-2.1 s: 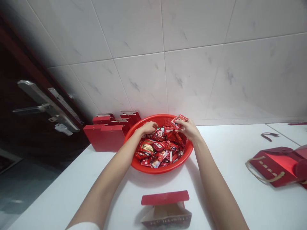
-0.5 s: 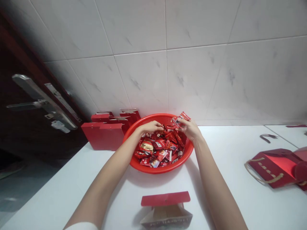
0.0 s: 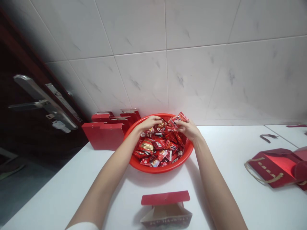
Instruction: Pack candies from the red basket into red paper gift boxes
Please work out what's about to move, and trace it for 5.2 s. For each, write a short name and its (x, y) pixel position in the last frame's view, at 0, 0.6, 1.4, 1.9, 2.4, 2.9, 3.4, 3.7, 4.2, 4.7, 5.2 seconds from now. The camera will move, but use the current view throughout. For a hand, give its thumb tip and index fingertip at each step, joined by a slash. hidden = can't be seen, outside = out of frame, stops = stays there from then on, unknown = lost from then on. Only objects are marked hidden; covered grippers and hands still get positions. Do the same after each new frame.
red gift box with wedding couple picture: (166, 212) (166, 212) (166, 212) (166, 212) (166, 212) (166, 212) (166, 212) (166, 212) (169, 213) (170, 208) (172, 203)
bunch of red and orange wrapped candies: (178, 121) (176, 122) (177, 120) (177, 121) (177, 121) (177, 121) (178, 120) (181, 119) (208, 181) (197, 190) (187, 197)
left hand: (165, 123)/(162, 124) (169, 118)/(166, 115) (169, 133)/(167, 140) (166, 144)/(173, 141) (163, 138)/(173, 138) (163, 141)/(167, 142) (167, 136)/(169, 136) (168, 134)/(167, 125) outside/(165, 224) (161, 224)/(169, 217) (162, 200)/(172, 194)
right hand: (173, 121)/(174, 120) (172, 124)/(172, 120) (176, 119)/(179, 119) (176, 120)/(178, 120) (176, 120)/(178, 120) (177, 120)/(179, 120) (177, 118)/(179, 118) (184, 115)/(183, 116) (205, 199)/(195, 161) (190, 209)/(184, 173) outside/(178, 194)

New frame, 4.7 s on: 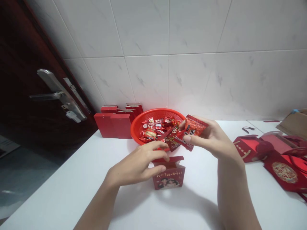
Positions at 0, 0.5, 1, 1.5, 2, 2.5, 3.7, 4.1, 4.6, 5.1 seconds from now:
red gift box with wedding couple picture: (169, 174) (170, 172) (172, 172) (172, 172) (173, 172) (173, 170) (176, 172) (177, 165) (173, 162) (172, 161)
bunch of red and orange wrapped candies: (186, 134) (181, 137) (176, 148) (178, 153) (183, 156) (175, 164) (174, 169) (175, 165) (174, 164) hidden
left hand: (165, 167)/(170, 166) (165, 159)/(171, 156) (165, 173)/(171, 156) (168, 177)/(173, 163) (172, 175)/(170, 173) (172, 173)/(173, 171) (175, 178)/(185, 165) (172, 167)/(188, 154) (165, 160)/(176, 153) (164, 150)/(169, 149)
right hand: (182, 139)/(180, 129) (178, 148)/(177, 139) (176, 155)/(174, 152) (176, 159)/(176, 157) (182, 168)/(175, 156) (183, 165)/(174, 167) (187, 165)/(186, 164) (187, 156)/(188, 149) (186, 160)/(185, 159) (182, 155)/(178, 151)

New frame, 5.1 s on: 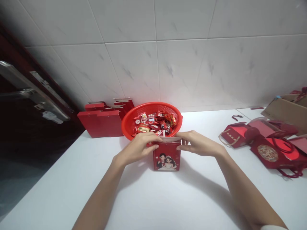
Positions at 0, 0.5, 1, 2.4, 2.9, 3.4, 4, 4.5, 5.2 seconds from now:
red gift box with wedding couple picture: (166, 155) (168, 156) (168, 159) (237, 157) (244, 155) (254, 152) stops
red gift box with handle slot: (111, 124) (111, 124) (111, 124) (111, 124) (111, 124) (111, 124) (110, 130) (131, 143) (167, 165)
left hand: (158, 145)/(163, 144) (158, 143)/(165, 135) (158, 148)/(159, 150) (149, 139)/(153, 136) (138, 134)/(140, 132) (120, 116)/(117, 110) (102, 121)/(100, 127) unknown
right hand: (176, 148)/(172, 145) (174, 143)/(174, 142) (171, 142)/(175, 148) (259, 155)/(252, 153) unknown

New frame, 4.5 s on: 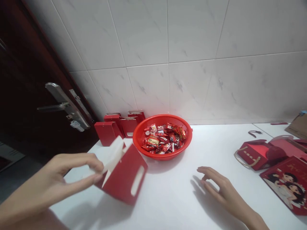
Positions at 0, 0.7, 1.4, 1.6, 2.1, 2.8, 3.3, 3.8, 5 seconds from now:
red gift box with handle slot: (143, 155) (178, 181) (173, 183) stops
right hand: (203, 181)/(196, 173) (186, 191)/(185, 171) (183, 200)/(182, 170) (184, 200)/(181, 171) (184, 197)/(181, 171) (185, 196)/(181, 172) (185, 196)/(180, 172) (185, 196)/(180, 172) (191, 189)/(185, 167)

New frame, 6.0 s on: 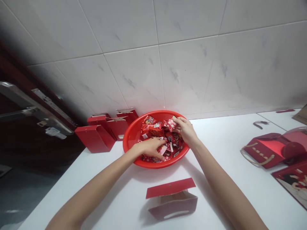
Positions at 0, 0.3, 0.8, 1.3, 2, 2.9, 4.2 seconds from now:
left hand: (163, 159)/(165, 147) (155, 145)/(162, 140) (152, 138)/(160, 130) (151, 136)/(156, 132) (159, 134)/(160, 138) (165, 157)/(171, 151) (151, 149)/(158, 142)
right hand: (171, 117)/(176, 123) (171, 117)/(172, 120) (171, 118)/(172, 119) (171, 120)/(173, 121) (169, 122)/(171, 121) stops

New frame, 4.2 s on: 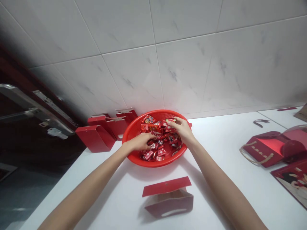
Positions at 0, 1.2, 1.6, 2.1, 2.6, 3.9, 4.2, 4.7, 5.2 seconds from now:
bunch of red and pink wrapped candies: (168, 125) (162, 127) (164, 128) (164, 127) (164, 128) (167, 126) (166, 127) (163, 128) (163, 128)
left hand: (151, 148)/(157, 141) (157, 125)/(157, 120) (161, 128)/(161, 120) (162, 130)/(159, 120) (161, 130)/(159, 118) (146, 140)/(155, 133) (153, 133)/(154, 124) (157, 130)/(155, 120) (160, 126)/(158, 121)
right hand: (166, 121)/(167, 120) (161, 125)/(164, 124) (162, 125)/(164, 124) (164, 122)/(165, 122) stops

